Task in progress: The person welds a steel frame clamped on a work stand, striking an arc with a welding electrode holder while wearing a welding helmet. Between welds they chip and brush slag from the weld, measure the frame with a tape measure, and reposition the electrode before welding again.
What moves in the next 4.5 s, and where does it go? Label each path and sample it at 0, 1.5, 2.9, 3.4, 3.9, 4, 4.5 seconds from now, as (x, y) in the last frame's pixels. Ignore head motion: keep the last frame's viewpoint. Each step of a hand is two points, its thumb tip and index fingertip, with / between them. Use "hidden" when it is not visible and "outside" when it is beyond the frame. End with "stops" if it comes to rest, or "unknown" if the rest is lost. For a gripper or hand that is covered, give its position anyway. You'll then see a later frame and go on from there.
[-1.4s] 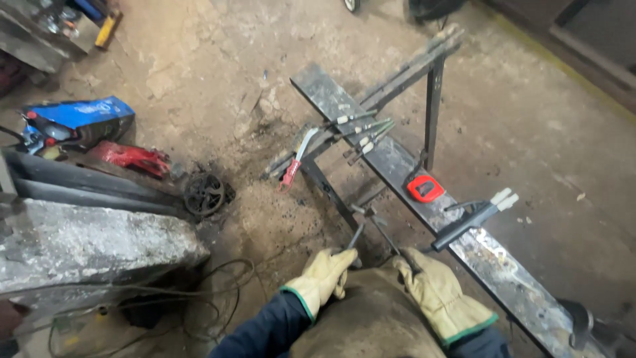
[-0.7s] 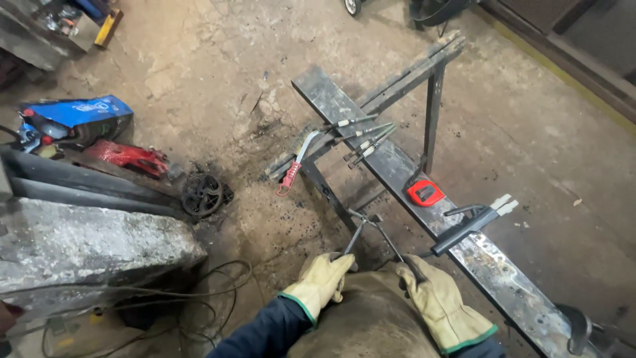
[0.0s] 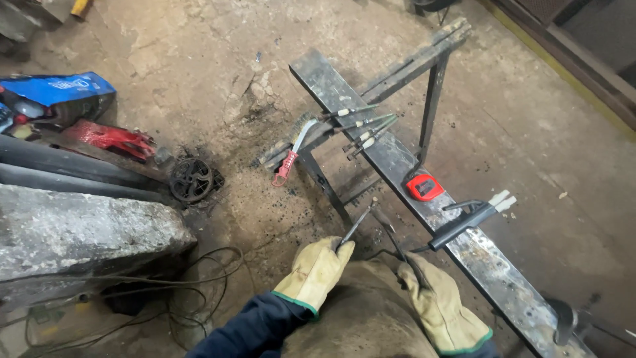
chipping hammer with spring handle: (397, 247) (490, 303) outside outside stops
T-shaped steel rod: (354, 228) (399, 261) (464, 269) (458, 280) (462, 283) (451, 271) (454, 272)
left hand: (351, 244)/(343, 250) (383, 276)/(374, 264) (430, 296)/(442, 271) (422, 299)/(435, 282) (422, 293)/(425, 279) (424, 281)/(420, 267) (431, 278)/(424, 276)
right hand: (417, 271)/(403, 261) (467, 322)/(478, 316) outside (532, 348)/(564, 350) (482, 301)/(495, 297) (475, 300)/(486, 294) (431, 301)/(427, 279)

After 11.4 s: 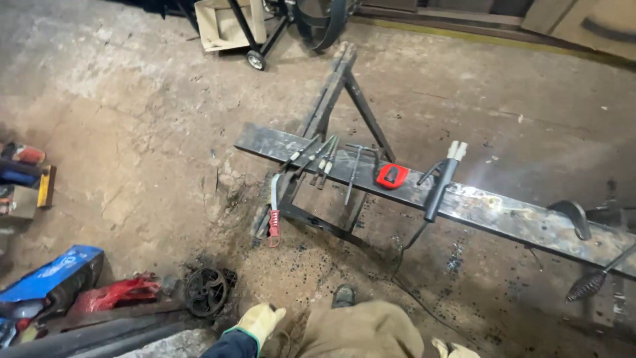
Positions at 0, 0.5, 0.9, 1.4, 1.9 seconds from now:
greenish rod with pale sleeve: (328, 165) (328, 165) (328, 165) (324, 208) (346, 244)
left hand: (285, 311)/(275, 318) (270, 282)/(266, 284) (282, 212)/(287, 218) (284, 204)/(288, 210) (286, 231)/(292, 242)

